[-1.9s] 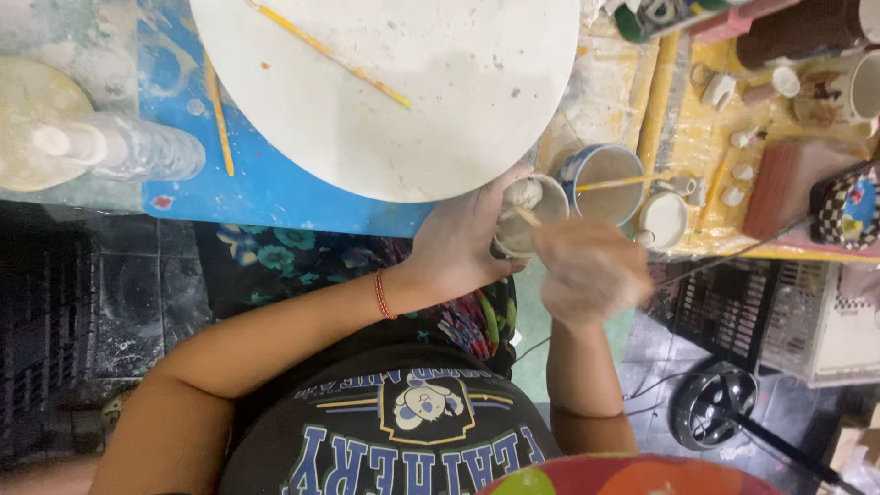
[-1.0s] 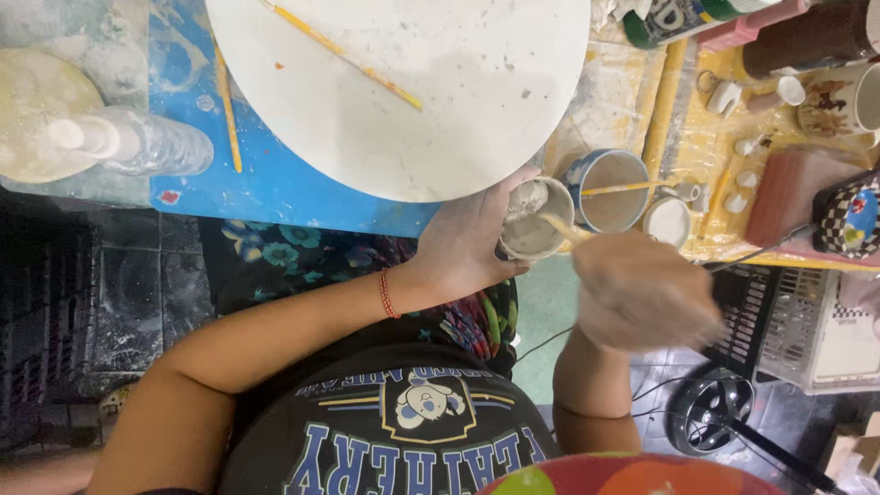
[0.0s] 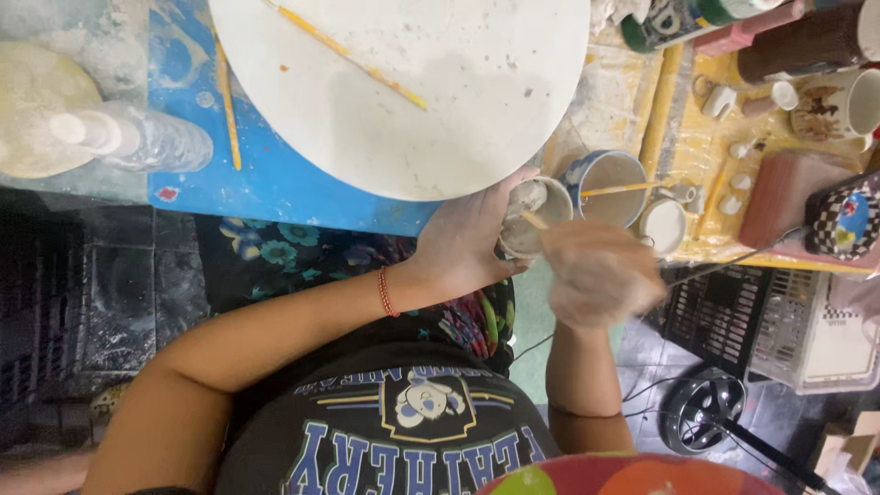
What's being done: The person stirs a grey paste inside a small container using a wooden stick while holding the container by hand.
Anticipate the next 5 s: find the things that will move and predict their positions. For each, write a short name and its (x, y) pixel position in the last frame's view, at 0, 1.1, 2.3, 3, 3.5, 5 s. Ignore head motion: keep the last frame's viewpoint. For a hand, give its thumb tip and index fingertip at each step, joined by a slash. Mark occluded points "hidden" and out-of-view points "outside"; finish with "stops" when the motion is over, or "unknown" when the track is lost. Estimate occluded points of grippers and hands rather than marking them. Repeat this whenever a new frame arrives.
wooden stirring stick: (539, 224) (543, 233) (534, 224) (563, 220) (575, 244) (562, 218)
right hand: (585, 239)/(571, 278) (636, 309)/(591, 306) (622, 279)/(587, 282) (675, 278)/(632, 279) (719, 321)/(647, 322) (701, 210)/(632, 246)

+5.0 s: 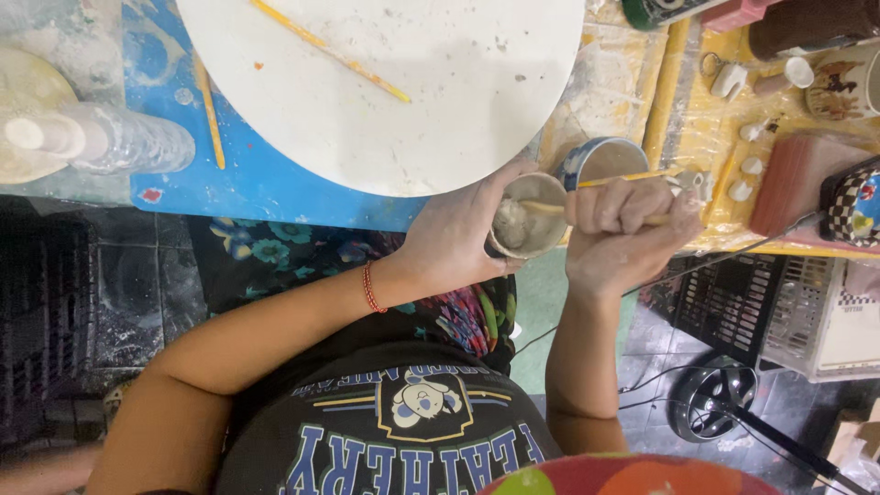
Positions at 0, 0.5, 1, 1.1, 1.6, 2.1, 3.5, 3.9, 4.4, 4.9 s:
wooden stirring stick: (561, 210) (553, 235) (568, 247) (579, 244) (575, 235) (533, 210) (581, 221) (574, 226) (549, 235) (552, 229)
right hand: (706, 201)/(633, 239) (640, 240)/(592, 237) (709, 314)/(650, 295) (717, 324)/(659, 296) (700, 360)/(620, 320) (659, 242)/(625, 256) (763, 254)/(685, 255) (733, 267)/(674, 249) (697, 258)/(645, 262) (680, 252)/(638, 250)

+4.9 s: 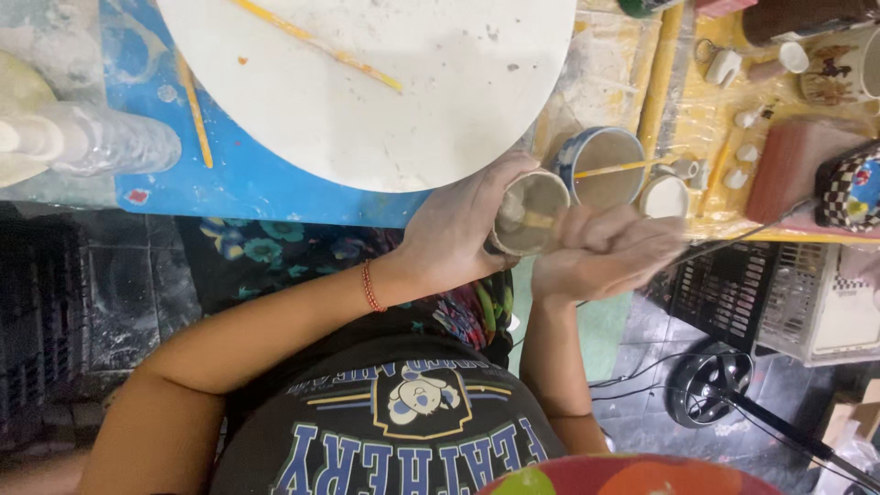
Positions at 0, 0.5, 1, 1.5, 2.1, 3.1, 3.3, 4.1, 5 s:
wooden stirring stick: (546, 223) (546, 225) (544, 209) (545, 205) (546, 226) (556, 218) (551, 215) (555, 209) (541, 211)
right hand: (675, 244)/(633, 243) (705, 257)/(643, 258) (710, 213)/(636, 233) (697, 221)/(630, 241) (689, 262)/(638, 253) (725, 274)/(651, 248) (722, 265)/(693, 238) (737, 290)/(682, 254) (733, 286)/(675, 245)

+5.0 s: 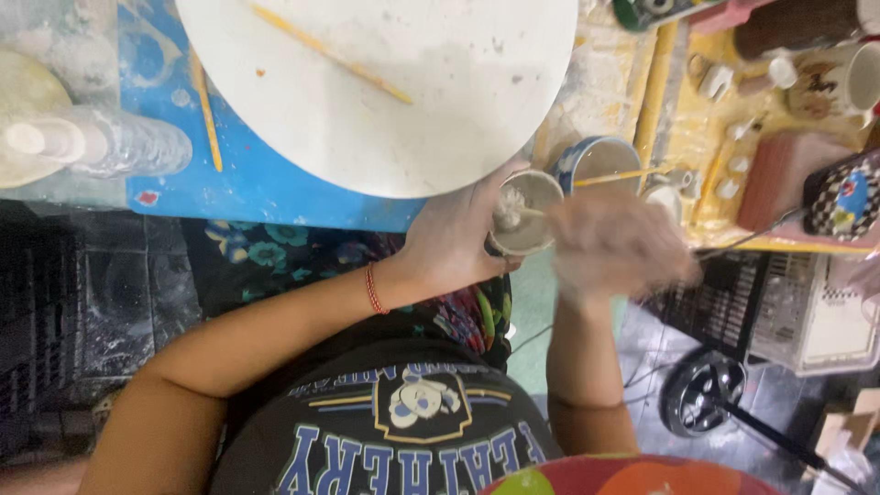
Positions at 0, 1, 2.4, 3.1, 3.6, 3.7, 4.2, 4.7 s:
wooden stirring stick: (540, 214) (576, 214) (580, 233) (538, 206) (530, 183) (529, 197) (521, 195) (530, 202)
right hand: (724, 285)/(669, 246) (731, 268)/(682, 252) (688, 247)/(646, 270) (639, 193)/(604, 227) (573, 166)/(570, 201) (569, 163)/(561, 194) (584, 166)/(565, 206) (571, 156)/(539, 187)

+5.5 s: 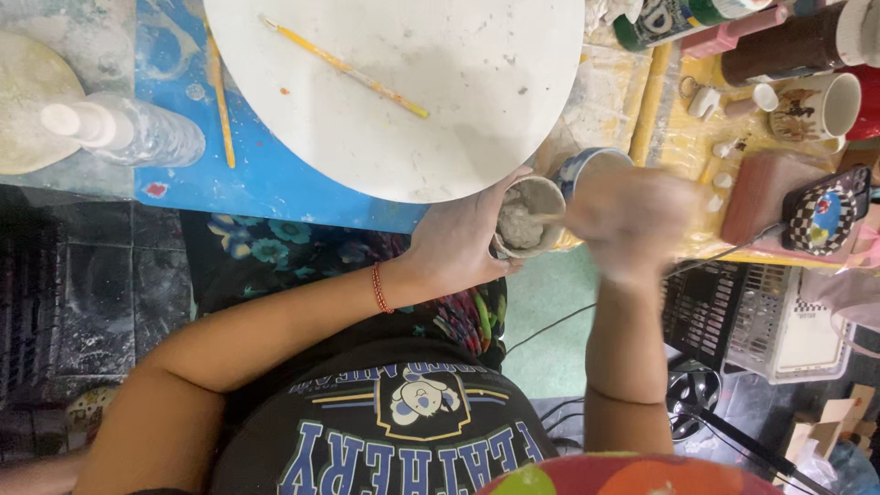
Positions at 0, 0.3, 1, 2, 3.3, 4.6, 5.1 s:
wooden stirring stick: (553, 219) (598, 221) (547, 208) (551, 221) (568, 202) (562, 207) (634, 236)
right hand: (684, 199)/(644, 234) (787, 222)/(705, 235) (653, 202)/(619, 199) (676, 242)/(628, 253) (712, 169)/(664, 192) (658, 217)/(632, 207) (739, 260)/(709, 236)

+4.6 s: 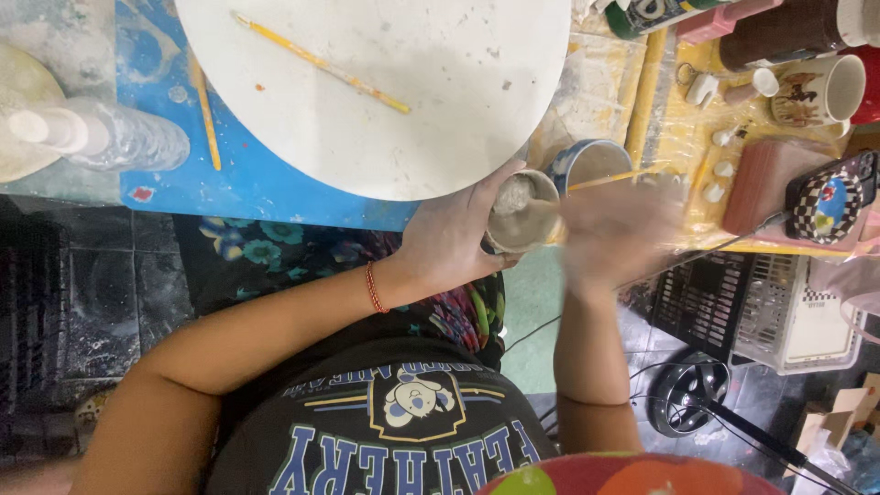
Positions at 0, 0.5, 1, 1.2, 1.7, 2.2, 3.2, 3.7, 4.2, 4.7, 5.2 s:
wooden stirring stick: (551, 205) (624, 234) (597, 237) (587, 238) (592, 236) (533, 225) (567, 224) (547, 204) (542, 204) (576, 224) (536, 204)
right hand: (647, 214)/(622, 204) (729, 256)/(699, 232) (630, 210)/(608, 202) (732, 274)/(702, 247) (707, 252)/(668, 235) (638, 222)/(594, 222) (687, 228)/(634, 240) (667, 203)/(623, 223) (675, 204)/(623, 221) (702, 243)/(645, 232) (659, 206)/(618, 225)

